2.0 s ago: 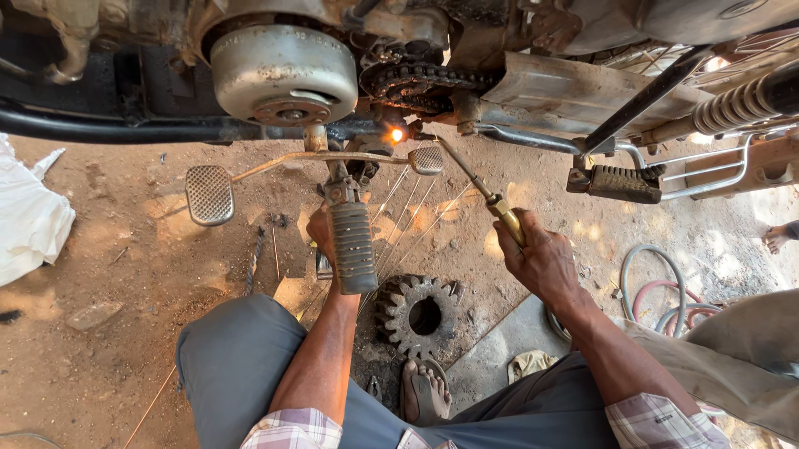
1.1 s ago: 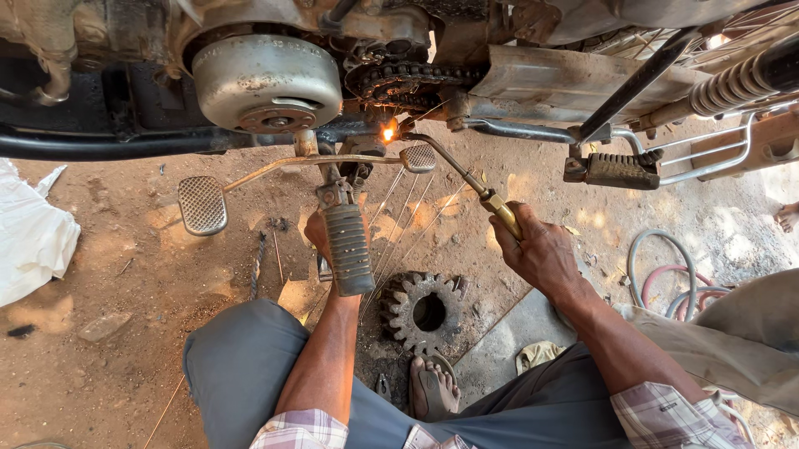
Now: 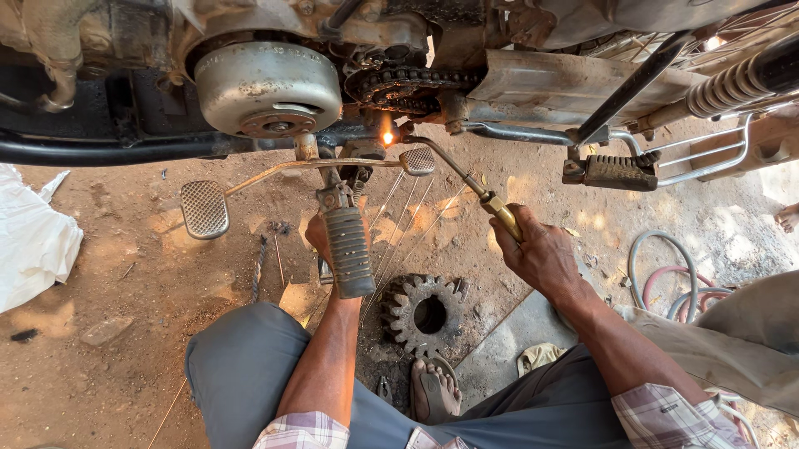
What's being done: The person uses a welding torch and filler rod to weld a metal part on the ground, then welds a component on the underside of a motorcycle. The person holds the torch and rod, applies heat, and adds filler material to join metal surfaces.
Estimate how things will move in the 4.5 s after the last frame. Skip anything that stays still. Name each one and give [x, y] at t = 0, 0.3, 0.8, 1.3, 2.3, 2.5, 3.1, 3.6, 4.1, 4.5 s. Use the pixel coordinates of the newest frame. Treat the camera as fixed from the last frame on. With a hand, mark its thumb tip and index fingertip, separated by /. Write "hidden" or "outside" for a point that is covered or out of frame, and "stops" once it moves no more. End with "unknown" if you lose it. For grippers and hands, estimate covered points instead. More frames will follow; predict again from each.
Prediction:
brass gas welding torch: [492, 202] [492, 204] [493, 204] [495, 201] [492, 202] [491, 203] [495, 202] [477, 200] [499, 188] [487, 234]
left hand: [350, 203]/[352, 215] [351, 203]/[353, 215] [351, 203]/[352, 216] [352, 204]/[352, 218] [353, 205]/[353, 221] [353, 204]/[351, 218] [353, 200]/[353, 214] [357, 202]/[316, 189] [348, 202]/[337, 196] [354, 230]/[319, 201]
right hand: [498, 227]/[506, 214] [497, 227]/[506, 214] [498, 227]/[506, 214] [496, 227]/[507, 213] [495, 229]/[509, 211] [495, 227]/[508, 208] [497, 228]/[509, 210] [503, 234]/[513, 209] [514, 234]/[534, 209] [493, 244]/[496, 215]

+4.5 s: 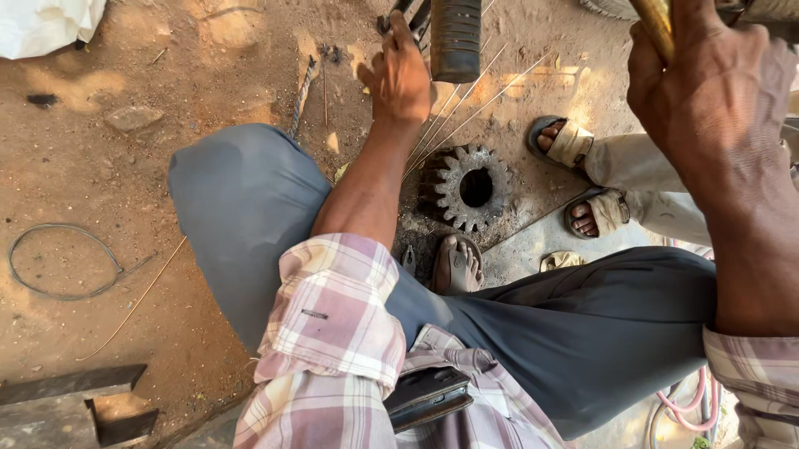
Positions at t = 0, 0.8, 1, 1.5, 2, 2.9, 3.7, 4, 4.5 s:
brass gas welding torch: [650, 12] [618, 40] [617, 32] [625, 5] [625, 6] [640, 47] [648, 52] [651, 54] [643, 52]
left hand: [421, 65]/[390, 16] [400, 61]/[397, 78] [400, 61]/[399, 76] [397, 52]/[402, 74] [400, 54]/[406, 75] [377, 58]/[403, 79] [405, 73]/[408, 88] [409, 76]/[405, 83] [413, 75]/[403, 79]
right hand: [653, 30]/outside [613, 48]/[624, 21] [620, 48]/[633, 9] [635, 48]/[660, 26] [632, 45]/[662, 35] [648, 53]/[656, 47] [668, 56]/[663, 59] [672, 62]/[673, 64] [635, 63]/[659, 51]

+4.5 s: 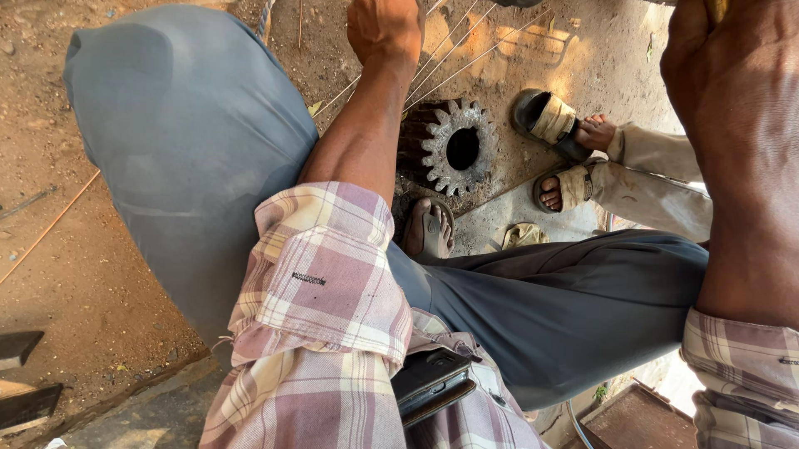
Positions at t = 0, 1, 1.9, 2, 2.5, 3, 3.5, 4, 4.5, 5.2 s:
brass gas welding torch: [717, 9] outside [722, 8] [724, 6] [723, 11] [726, 12] outside stops
left hand: [405, 5]/[391, 8] outside outside/[399, 7] outside/[400, 9] outside/[399, 8] outside/[400, 11] outside/[400, 7] stops
right hand: [706, 21]/[732, 11] outside [709, 21]/outside [713, 13]/[754, 0] [718, 30]/[746, 20] [726, 30]/[744, 28] [708, 3]/outside [710, 5]/outside [708, 1]/outside [710, 7]/outside

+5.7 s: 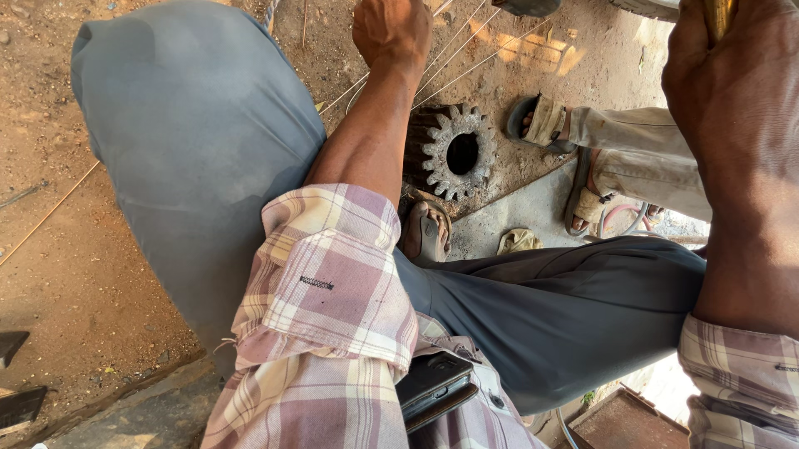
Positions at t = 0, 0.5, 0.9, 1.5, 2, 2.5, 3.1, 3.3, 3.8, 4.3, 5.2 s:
brass gas welding torch: [718, 15] [719, 8] outside outside outside [614, 141] [534, 48] [538, 37] [554, 40] [540, 32] [544, 32]
left hand: outside/[404, 9] outside/[405, 7] outside outside outside [420, 17]/[404, 11] [417, 0]/outside [420, 9]/[406, 11] [420, 14]/[409, 14] [422, 16]/[409, 16] [394, 4]/[381, 7]
right hand: [708, 23]/[729, 20] [709, 22]/[720, 11] [710, 16]/outside [711, 18]/outside [767, 78]/[792, 95] [604, 161]/[583, 178] [535, 76]/[507, 98] [545, 66]/[508, 84] [556, 71]/[530, 61] [539, 66]/[509, 65] [541, 72]/[509, 69]

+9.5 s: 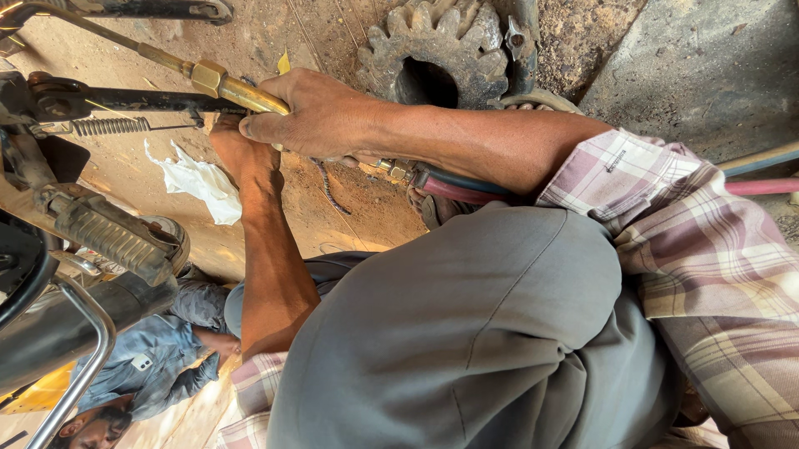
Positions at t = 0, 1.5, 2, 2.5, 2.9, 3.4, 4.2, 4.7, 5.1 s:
left hand: [265, 105]/[262, 111] [259, 106]/[259, 105] [252, 110]/[257, 110] [250, 116]/[256, 114] [258, 112]/[260, 114] [261, 111]/[259, 113] [257, 113]/[258, 113] stops
right hand: [251, 129]/[266, 131] [247, 124]/[251, 133] [241, 133]/[248, 139] [242, 134]/[253, 148] [244, 135]/[255, 147] [243, 135]/[255, 147] [242, 130]/[248, 136] stops

